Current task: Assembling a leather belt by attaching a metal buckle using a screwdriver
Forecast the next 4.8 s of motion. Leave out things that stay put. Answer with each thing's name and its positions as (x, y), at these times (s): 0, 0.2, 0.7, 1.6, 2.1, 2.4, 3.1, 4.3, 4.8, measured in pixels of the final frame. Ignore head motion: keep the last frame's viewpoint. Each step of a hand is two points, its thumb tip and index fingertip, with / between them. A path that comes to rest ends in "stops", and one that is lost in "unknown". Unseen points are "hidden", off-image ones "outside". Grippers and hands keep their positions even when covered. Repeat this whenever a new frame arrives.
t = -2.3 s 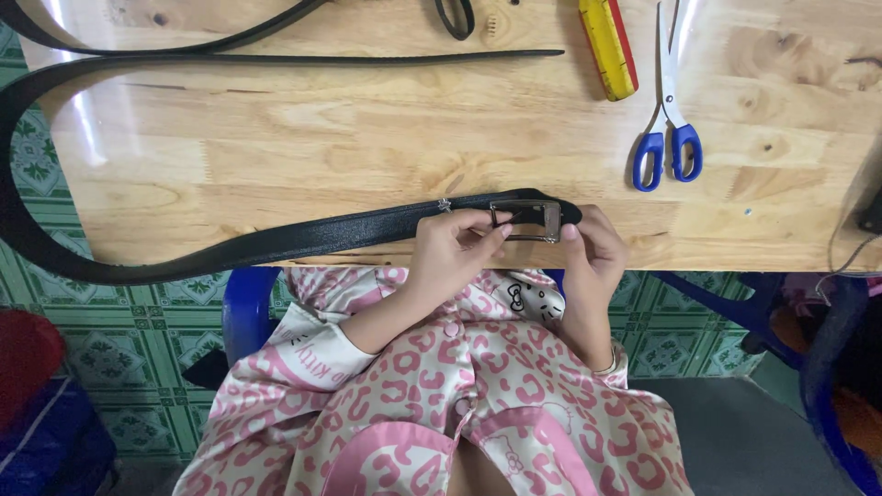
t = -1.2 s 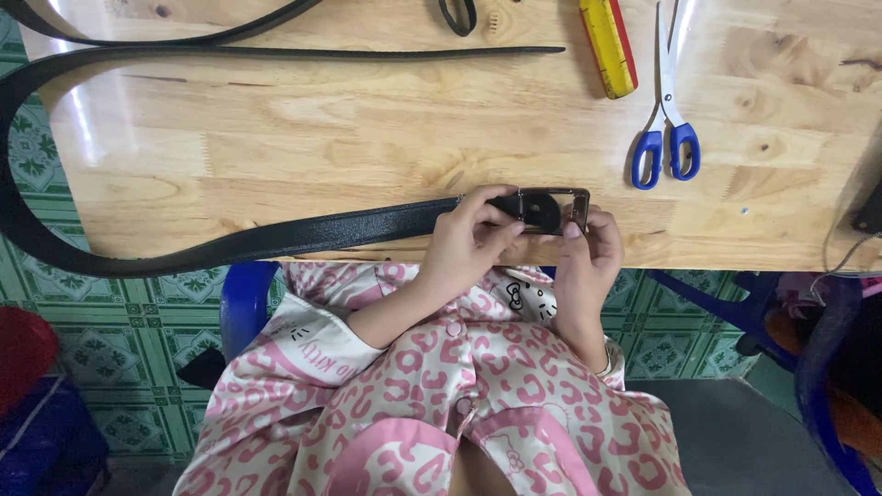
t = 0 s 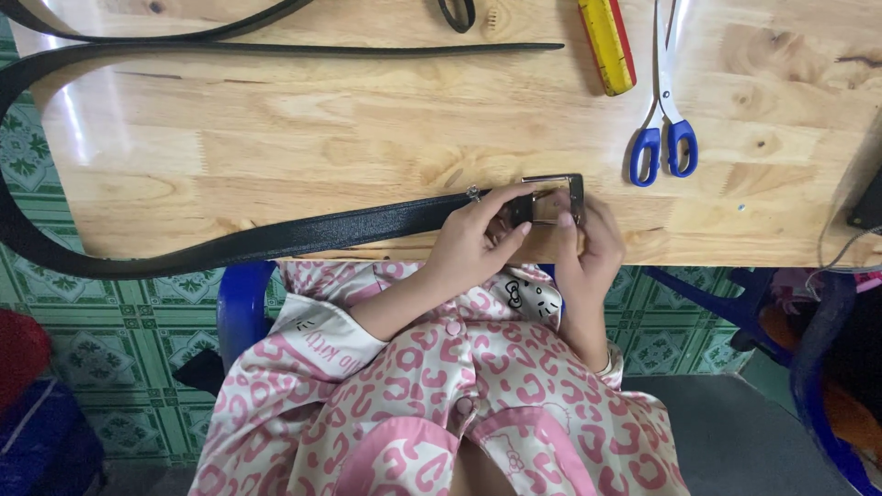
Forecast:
left hand: (528, 228)/(535, 188) (521, 228)/(527, 186) (530, 235)/(529, 190) (482, 219)/(482, 206) (481, 213)/(486, 204) (478, 212)/(487, 207) (489, 209)/(486, 207) (493, 206)/(488, 206) (496, 208)/(489, 209)
right hand: (561, 213)/(558, 202) (559, 202)/(579, 189) (527, 233)/(543, 176) (502, 227)/(510, 201) (500, 218)/(505, 196) (499, 213)/(507, 194) (500, 208)/(507, 188) (610, 131)/(610, 126) (521, 1)/outside

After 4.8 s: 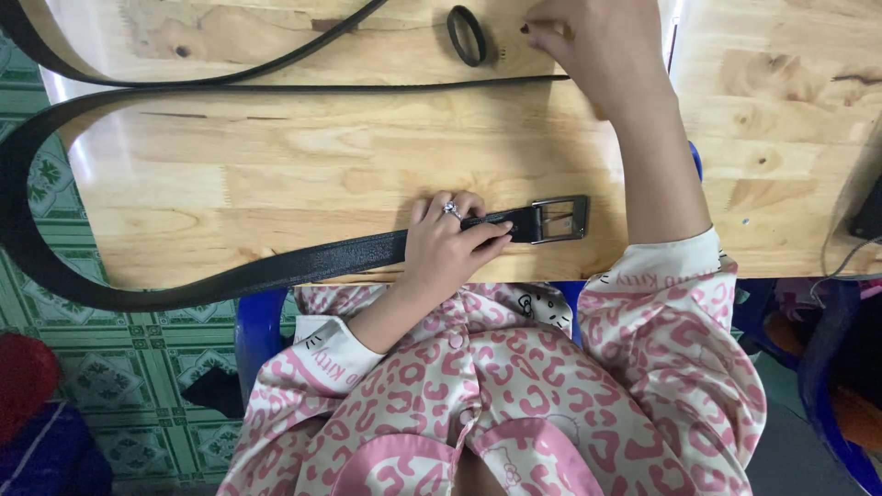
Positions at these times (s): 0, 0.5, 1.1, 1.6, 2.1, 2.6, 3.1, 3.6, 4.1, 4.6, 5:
yellow and red screwdriver: (608, 59) (608, 59) (608, 59) (608, 59) (608, 59) (605, 56) (778, 263) (630, 265) (626, 261) stops
small metal screw: (525, 28) (519, 120) (512, 222) stops

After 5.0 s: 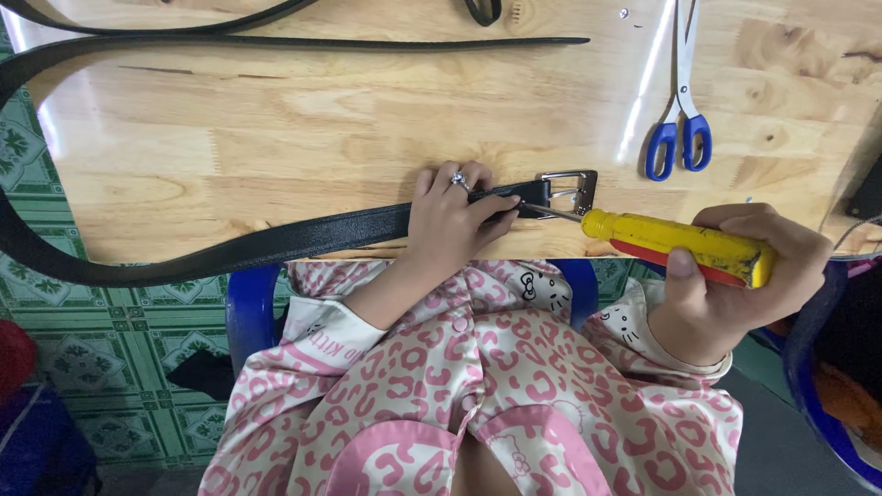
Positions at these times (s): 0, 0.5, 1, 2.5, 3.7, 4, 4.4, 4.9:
yellow and red screwdriver: (644, 236) (633, 235) (632, 249) (641, 252) (627, 254) (640, 248) (638, 244) (630, 260)
right hand: (679, 248)/(745, 229) (654, 269)/(727, 221) (708, 320)/(689, 248) (709, 321)/(695, 246) (632, 287)/(685, 255) (691, 317)/(708, 228) (704, 308)/(705, 241) (650, 301)/(714, 269)

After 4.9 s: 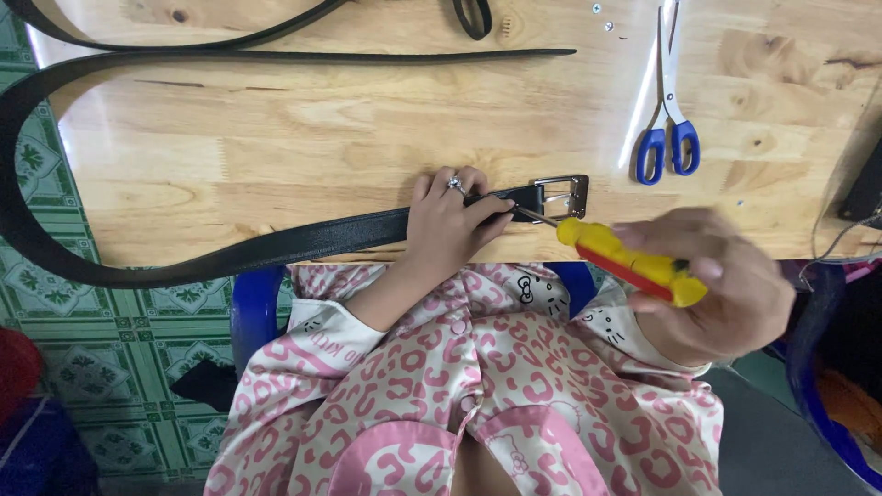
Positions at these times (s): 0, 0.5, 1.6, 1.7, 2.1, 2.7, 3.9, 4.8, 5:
black leather belt strap: (255, 249) (257, 249) (257, 249) (257, 248) (259, 249) (256, 252) (261, 251) (250, 289) (251, 295)
yellow and red screwdriver: (608, 249) (610, 254) (603, 247) (611, 241) (606, 248) (579, 260) (589, 253) (623, 389) (586, 360)
left hand: (509, 206)/(506, 204) (511, 206)/(512, 199) (511, 206)/(518, 195) (511, 206)/(517, 194) (512, 206)/(517, 193) (510, 207)/(518, 193) (512, 208)/(518, 195) (509, 227)/(513, 214) (511, 230)/(513, 215)
right hand: (631, 292)/(685, 256) (615, 324)/(656, 273) (613, 292)/(651, 260) (593, 288)/(650, 242) (594, 303)/(636, 262) (551, 305)/(609, 266) (601, 309)/(614, 298) (626, 361)/(672, 290) (579, 284)/(623, 272)

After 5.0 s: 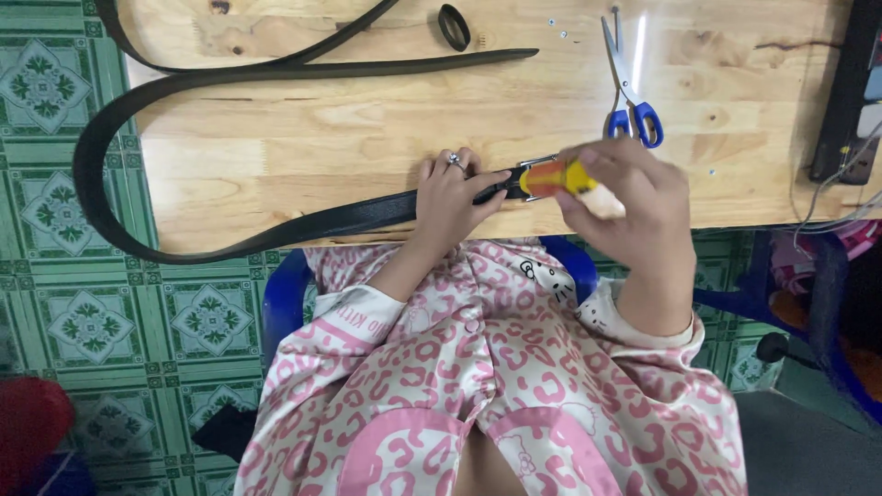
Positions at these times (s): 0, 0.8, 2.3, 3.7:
black leather belt strap: (292, 231) (293, 221) (276, 200) (290, 197)
yellow and red screwdriver: (550, 178) (677, 72) outside outside
black leather keeper loop: (453, 28) (453, 28) outside (537, 48)
left hand: (505, 192)/(505, 177) (501, 189)/(503, 173) outside (528, 22)/outside
right hand: (554, 182)/(584, 158) (767, 110)/(770, 99) (530, 20)/outside (525, 57)/(548, 36)

